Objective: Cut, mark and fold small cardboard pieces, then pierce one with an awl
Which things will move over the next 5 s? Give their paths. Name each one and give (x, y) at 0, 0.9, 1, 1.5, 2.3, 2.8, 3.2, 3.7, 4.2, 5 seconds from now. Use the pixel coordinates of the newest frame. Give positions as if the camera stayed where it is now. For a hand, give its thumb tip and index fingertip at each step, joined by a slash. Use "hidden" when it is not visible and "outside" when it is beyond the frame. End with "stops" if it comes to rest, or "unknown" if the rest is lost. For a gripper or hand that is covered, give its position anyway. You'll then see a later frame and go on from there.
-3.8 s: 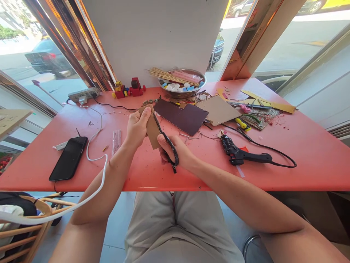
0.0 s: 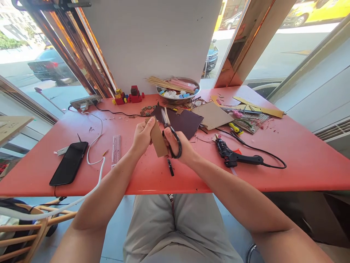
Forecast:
brown cardboard strip with dark back: (157, 137) (163, 123) (168, 123) (167, 118) (177, 111) (177, 112) (175, 114) (168, 122) (167, 128) (181, 141)
black-handled scissors: (170, 131) (195, 128) stops
left hand: (159, 112)/(150, 129) (161, 114)/(156, 122) (155, 110)/(157, 122) (165, 127)/(157, 126) (76, 182)/(76, 188) unknown
right hand: (155, 123)/(166, 144) (165, 124)/(169, 127) (168, 121)/(174, 128) (172, 123)/(177, 114) (180, 111)/(186, 120) (180, 109)/(186, 119) (176, 112)/(184, 121) (170, 123)/(175, 121) (171, 129)/(173, 123) (163, 128)/(164, 128)

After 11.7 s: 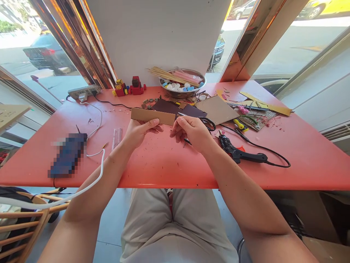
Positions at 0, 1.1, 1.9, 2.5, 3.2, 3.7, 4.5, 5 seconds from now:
brown cardboard strip with dark back: (153, 117) (169, 134) (167, 132) (168, 132) (169, 135) (167, 132) (171, 130) (171, 134)
left hand: (165, 120)/(160, 118) (171, 126)/(164, 126) (171, 128)/(166, 123) (167, 128)/(163, 124) (168, 128)/(158, 127) (168, 127)/(162, 121) (167, 120)/(167, 123) (161, 115)/(180, 140)
right hand: (168, 119)/(173, 128) (168, 126)/(172, 124) (168, 128)/(167, 124) (166, 129)/(168, 125) (166, 127)/(171, 125) (166, 127)/(167, 125) (172, 122)/(173, 122) (171, 124)/(175, 126)

